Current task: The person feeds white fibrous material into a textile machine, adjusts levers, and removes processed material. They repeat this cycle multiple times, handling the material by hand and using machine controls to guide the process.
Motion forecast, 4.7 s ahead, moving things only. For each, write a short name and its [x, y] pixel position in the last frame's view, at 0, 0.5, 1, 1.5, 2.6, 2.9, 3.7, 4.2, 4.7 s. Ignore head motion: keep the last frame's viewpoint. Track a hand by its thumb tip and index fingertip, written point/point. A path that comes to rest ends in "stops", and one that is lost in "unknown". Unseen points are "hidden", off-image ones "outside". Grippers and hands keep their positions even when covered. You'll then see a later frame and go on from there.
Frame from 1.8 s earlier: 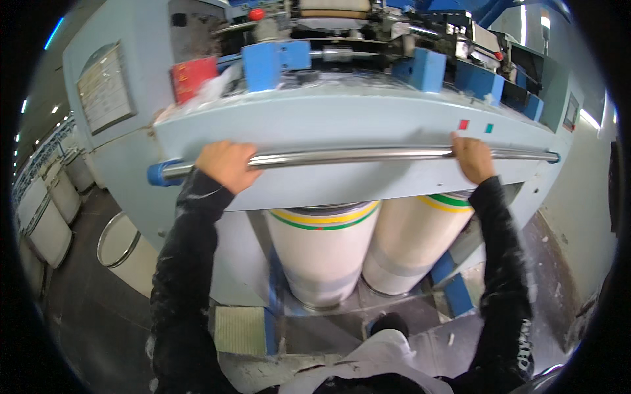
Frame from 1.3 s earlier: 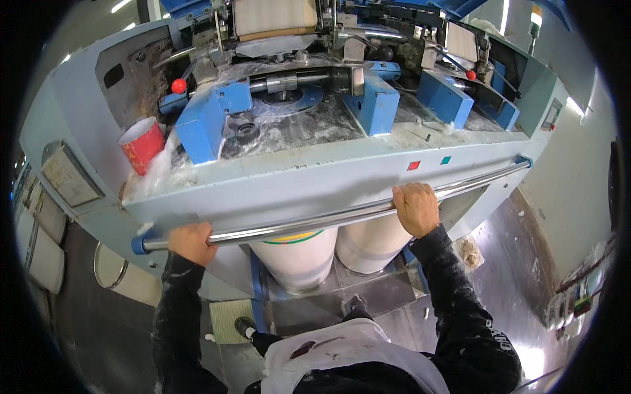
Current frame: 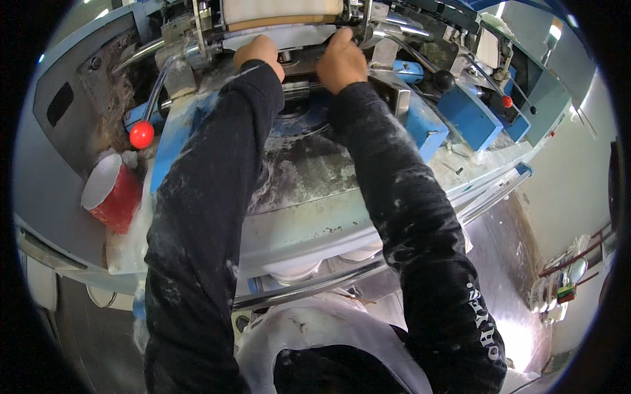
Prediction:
flat metal guide plate: [291, 37] [295, 36] [306, 70] [303, 170] [318, 185] stops
small hook tool with pale handle: [456, 152] [456, 152] [456, 152] [456, 152] [457, 147] [460, 141] [470, 121] [414, 127] [327, 142]
small white cotton tuft: [479, 156] [479, 156] [479, 156] [479, 156] hidden hidden [460, 131] [376, 123] [333, 87]
left hand: [273, 63]/[265, 61] [264, 59]/[257, 51] [282, 61]/[270, 51] [266, 129]/[272, 126] [230, 174]/[249, 155] [258, 212]/[273, 170] [275, 177]/[295, 171] [365, 150]/[378, 159] [329, 110]/[337, 110]
right hand: [322, 60]/[340, 43] [317, 133]/[321, 113] [396, 79]/[402, 70] [383, 109]/[392, 88] [460, 154]/[456, 145] [452, 141]/[447, 138] [475, 125]/[471, 114] [367, 207]/[360, 197] [334, 133]/[328, 131]

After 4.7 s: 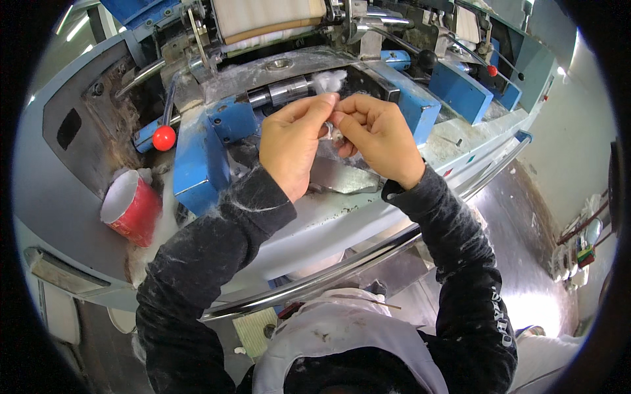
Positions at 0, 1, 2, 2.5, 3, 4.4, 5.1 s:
small hook tool with pale handle: [332, 128] [418, 157] [418, 171] [419, 170] [419, 172] [403, 121] [401, 122]
small white cotton tuft: [329, 81] [443, 115] [441, 150] [444, 145] [445, 146] [437, 89] [435, 86]
thin white fiber strand: hidden hidden hidden [327, 73] [316, 101] [291, 143] [341, 63]
left hand: [330, 100]/[336, 100] [315, 58]/[304, 56] [321, 59]/[306, 56] [315, 110]/[332, 94] [359, 143]/[352, 172] [315, 58]/[305, 57] [321, 76]/[341, 69]
right hand: [337, 120]/[331, 120] [432, 144]/[424, 146] [423, 168]/[430, 163] [424, 167]/[429, 163] [430, 165]/[430, 168] [412, 112]/[405, 109] [410, 112]/[403, 110]

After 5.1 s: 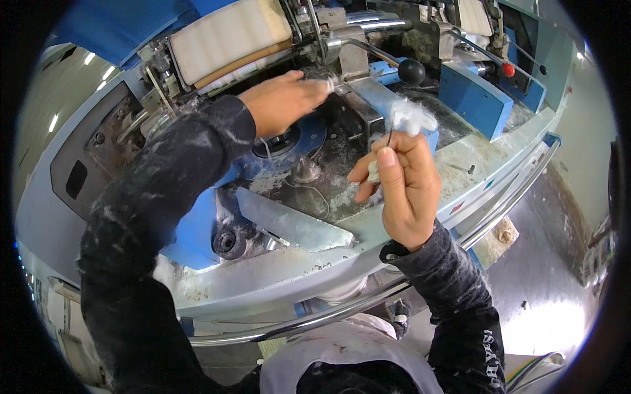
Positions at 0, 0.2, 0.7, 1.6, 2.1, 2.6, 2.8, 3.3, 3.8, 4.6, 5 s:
small hook tool with pale handle: [377, 165] [391, 160] [370, 167] [264, 99] hidden hidden hidden hidden hidden hidden hidden
small white cotton tuft: [412, 116] [434, 113] [399, 115] [243, 100] [240, 88] hidden hidden hidden hidden hidden hidden
thin white fiber strand: [325, 87] [335, 133] [189, 354] [187, 373] hidden hidden hidden hidden hidden hidden hidden
left hand: [301, 107]/[323, 95] [291, 169]/[310, 152] [162, 377]/[164, 369] [110, 314]/[104, 308] [266, 89]/[247, 101] [239, 74]/[234, 92] [237, 75]/[231, 91] [233, 73]/[231, 90] [251, 64]/[252, 82] [260, 68]/[246, 86] [260, 65]/[250, 84]
right hand: [385, 152]/[379, 150] [401, 146]/[390, 143] [377, 150]/[369, 147] [272, 104]/[273, 99] [259, 95]/[263, 86] [229, 103]/[232, 96] [226, 101]/[230, 96] [224, 97]/[235, 94] [242, 89]/[250, 85] [239, 90]/[241, 85] [245, 82]/[249, 79]

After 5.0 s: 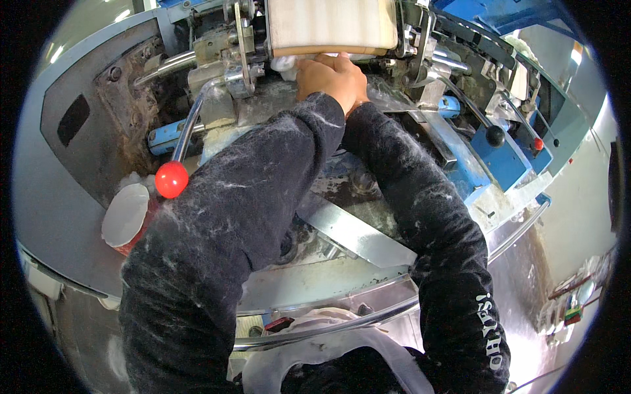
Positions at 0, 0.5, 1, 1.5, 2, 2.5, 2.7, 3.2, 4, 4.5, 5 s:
left hand: [338, 57]/[313, 70] [397, 74]/[360, 79] [337, 59]/[306, 72] [372, 60]/[353, 73] [348, 62]/[322, 74] [349, 59]/[324, 69] [369, 65]/[349, 77] [381, 82]/[354, 95] [346, 69]/[347, 84] [334, 66]/[334, 78] [327, 75]/[326, 86]
right hand: [314, 67]/[313, 64] [362, 87]/[367, 81] [312, 68]/[310, 66] [340, 78]/[344, 69] [323, 83]/[321, 69] [322, 72]/[320, 64] [343, 75]/[346, 70] [351, 91]/[355, 93] [348, 61]/[340, 64] [328, 68]/[324, 70] [313, 68]/[311, 77]

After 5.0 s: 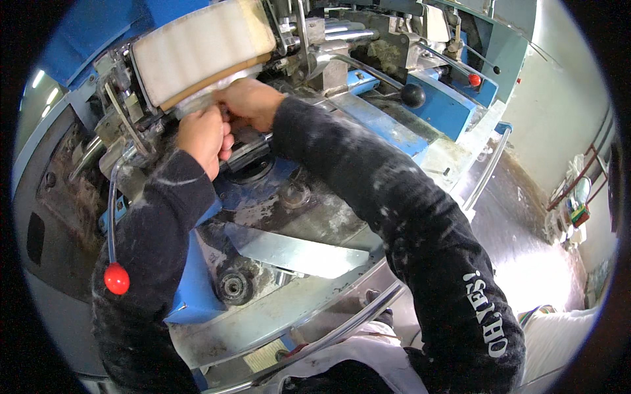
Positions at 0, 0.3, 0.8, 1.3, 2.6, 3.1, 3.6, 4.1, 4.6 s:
left hand: [222, 104]/[225, 116] [237, 89]/[240, 102] [214, 108]/[222, 122] [234, 83]/[239, 100] [188, 116]/[191, 127] [212, 96]/[213, 108] [217, 110]/[220, 123] [222, 96]/[227, 109] [232, 91]/[234, 104]
right hand: [212, 100]/[213, 110] [239, 92]/[235, 95] [209, 107]/[211, 116] [238, 88]/[229, 93] [191, 121]/[189, 121] [205, 100]/[205, 99] [220, 111]/[215, 113] [224, 92]/[219, 101] [232, 91]/[228, 99]

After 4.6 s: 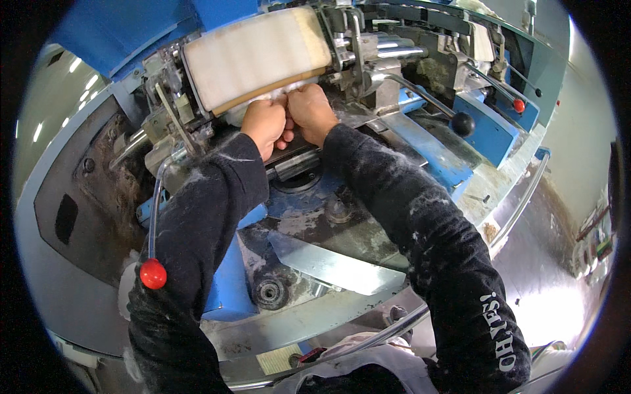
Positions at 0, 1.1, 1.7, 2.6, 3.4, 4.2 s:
long white cotton wad: [251, 103] [251, 103] [251, 103] hidden [304, 101] [259, 106]
left hand: [284, 100]/[286, 114] [265, 120]/[260, 120] [288, 90]/[283, 107] [306, 86]/[308, 100] [296, 103]/[295, 96] [273, 160]/[247, 165]
right hand: [284, 100]/[279, 108] [260, 132]/[266, 123] [273, 121]/[275, 111] [323, 98]/[333, 103] [352, 112]/[356, 109] [335, 117]/[341, 115]

